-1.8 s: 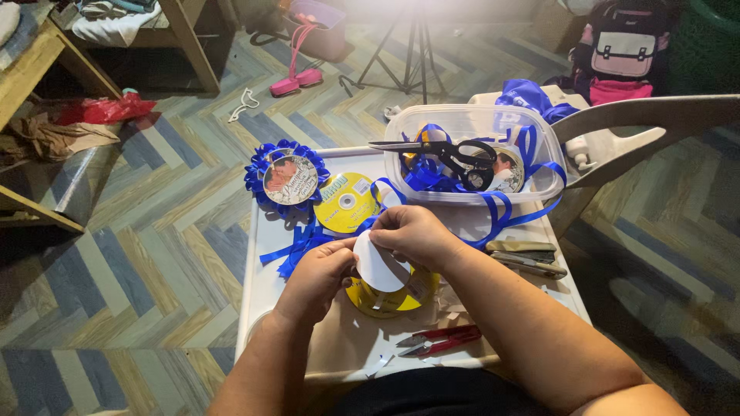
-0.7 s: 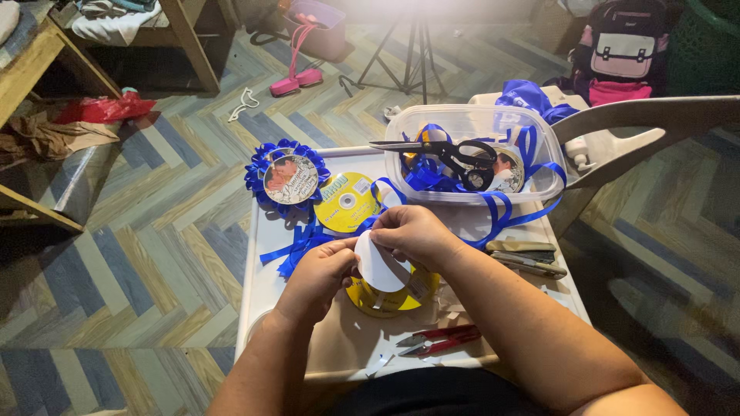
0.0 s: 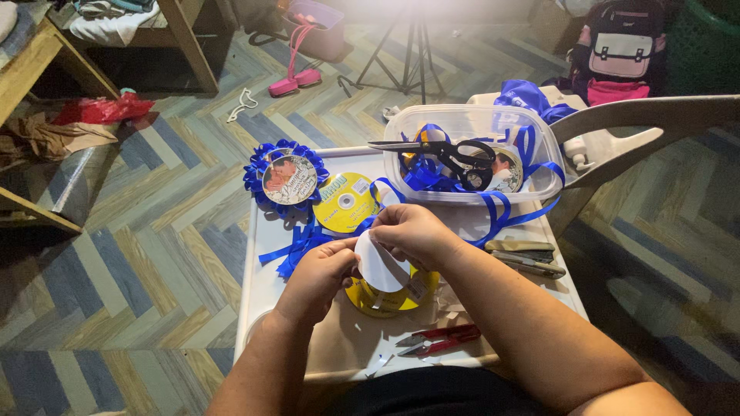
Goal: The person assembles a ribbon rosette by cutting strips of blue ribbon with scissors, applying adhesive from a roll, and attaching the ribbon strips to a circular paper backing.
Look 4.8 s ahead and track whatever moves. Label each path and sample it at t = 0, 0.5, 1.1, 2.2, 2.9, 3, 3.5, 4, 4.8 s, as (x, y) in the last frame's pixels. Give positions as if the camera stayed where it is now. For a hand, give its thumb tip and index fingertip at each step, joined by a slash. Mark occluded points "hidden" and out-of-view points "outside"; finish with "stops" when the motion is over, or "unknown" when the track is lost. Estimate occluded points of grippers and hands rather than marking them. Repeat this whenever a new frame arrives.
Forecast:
left hand: (358, 258)/(376, 244) (358, 258)/(377, 244) (358, 251)/(377, 246) (357, 243)/(364, 249) stops
right hand: (373, 233)/(373, 235) (374, 235)/(374, 237) (374, 240)/(374, 243) (368, 245)/(371, 247) (373, 247)/(371, 248) (371, 248)/(369, 249) (371, 249)/(370, 248) (376, 248)/(373, 249) (370, 249)/(372, 248)

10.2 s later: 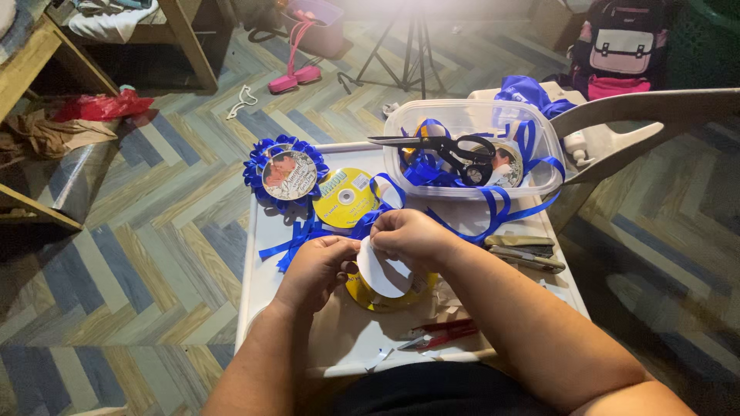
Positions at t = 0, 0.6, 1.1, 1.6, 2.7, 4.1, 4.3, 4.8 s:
white paper circle: (384, 267) (372, 253) (365, 232) (375, 255) (379, 270) stops
left hand: (355, 243)/(363, 248) (338, 237)/(346, 240) (325, 234)/(334, 232) (344, 236)/(356, 240) (349, 249)/(366, 242) (353, 253)/(368, 243) stops
right hand: (375, 241)/(372, 243) (424, 215)/(418, 212) (400, 222)/(400, 207) (395, 240)/(385, 222) (371, 242)/(372, 238) (364, 246)/(367, 245) (366, 245)/(367, 247) (371, 244)/(371, 247)

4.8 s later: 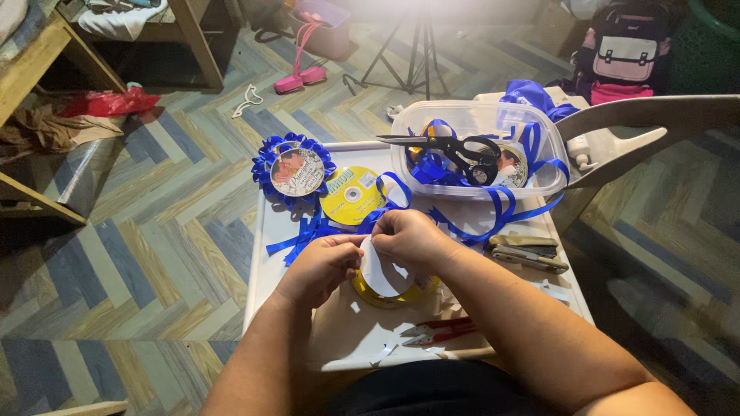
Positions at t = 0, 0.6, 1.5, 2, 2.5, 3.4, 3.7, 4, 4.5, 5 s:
short blue ribbon strip: hidden hidden hidden hidden hidden (369, 209) (371, 221) (379, 223) (381, 214) (378, 227)
left hand: (359, 251)/(376, 242) (359, 254)/(373, 239) (359, 252)/(362, 244) (306, 229)/(305, 220) (283, 252)/(276, 236) (355, 211)/(348, 209) (366, 233)/(355, 216) (369, 234)/(367, 224) (368, 216)/(366, 207) (374, 248)/(366, 243)
right hand: (377, 241)/(376, 244) (403, 216)/(403, 216) (483, 280)/(474, 276) (475, 239)/(472, 239) (419, 215)/(417, 212) (382, 192)/(381, 212) (384, 214)/(385, 219) (387, 214)/(394, 215) (394, 208)/(397, 219) (393, 225)/(388, 223)

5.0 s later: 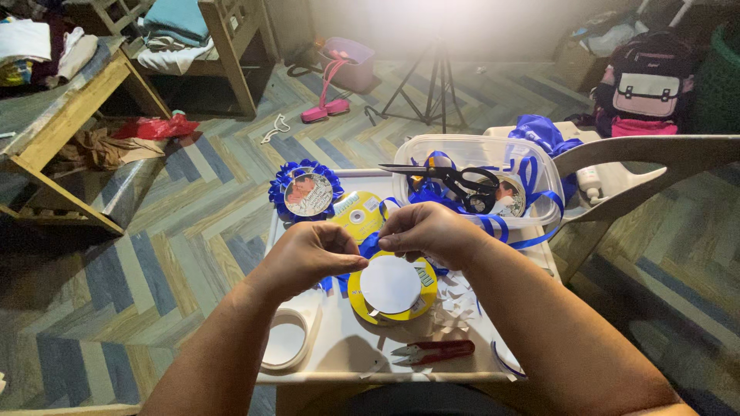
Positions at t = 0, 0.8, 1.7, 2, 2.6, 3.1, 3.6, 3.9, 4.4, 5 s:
short blue ribbon strip: (370, 245) (368, 234) (375, 215) (375, 218) (370, 229) (385, 244) (395, 243) (398, 241) (392, 243) (371, 277)
left hand: (363, 264)/(357, 259) (352, 235)/(355, 218) (361, 223)/(358, 212) (365, 227)/(358, 208) (371, 233)/(363, 203) (380, 250)/(378, 229) (384, 252)/(384, 232) (384, 254)/(384, 231) (386, 258)/(382, 225) (362, 260)/(355, 232)
right hand: (385, 243)/(382, 241) (386, 233)/(382, 232) (380, 225)/(374, 228) (379, 227)/(375, 232) (385, 250)/(388, 248) (389, 326)/(390, 290) (390, 322)/(392, 291) (391, 321)/(392, 292) (393, 320)/(391, 289) (400, 307)/(399, 280)

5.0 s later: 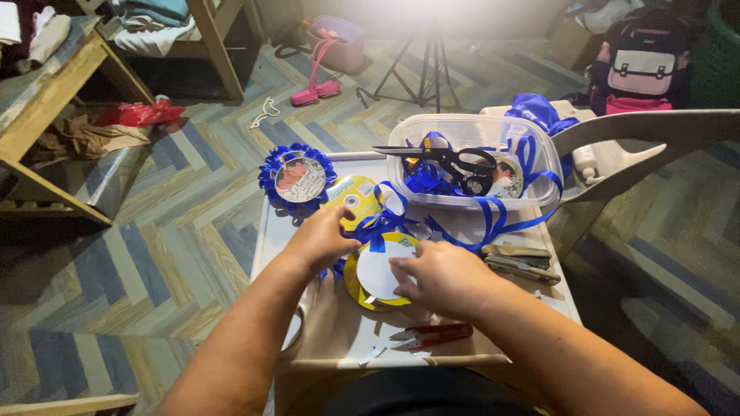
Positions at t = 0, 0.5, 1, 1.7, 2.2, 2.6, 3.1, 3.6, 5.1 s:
white paper circle: (387, 269) (388, 284) stops
short blue ribbon strip: hidden hidden hidden (368, 220) (373, 225) (384, 228) (377, 233) (377, 236) (381, 209)
left hand: (357, 246)/(349, 218) (312, 213)/(314, 205) (334, 262)/(337, 253) (360, 224)/(362, 214) (364, 241)/(355, 235) (362, 246)/(356, 238) (357, 238)/(360, 234) (363, 259)/(371, 252) (374, 215)/(378, 213)
right hand: (397, 292)/(396, 266) (408, 291)/(385, 288) (398, 264)/(392, 249) (378, 208)/(378, 220) (390, 231)/(387, 231) (403, 204)/(377, 220) (392, 240)/(388, 243) (394, 240)/(391, 238) (388, 217)/(383, 220)

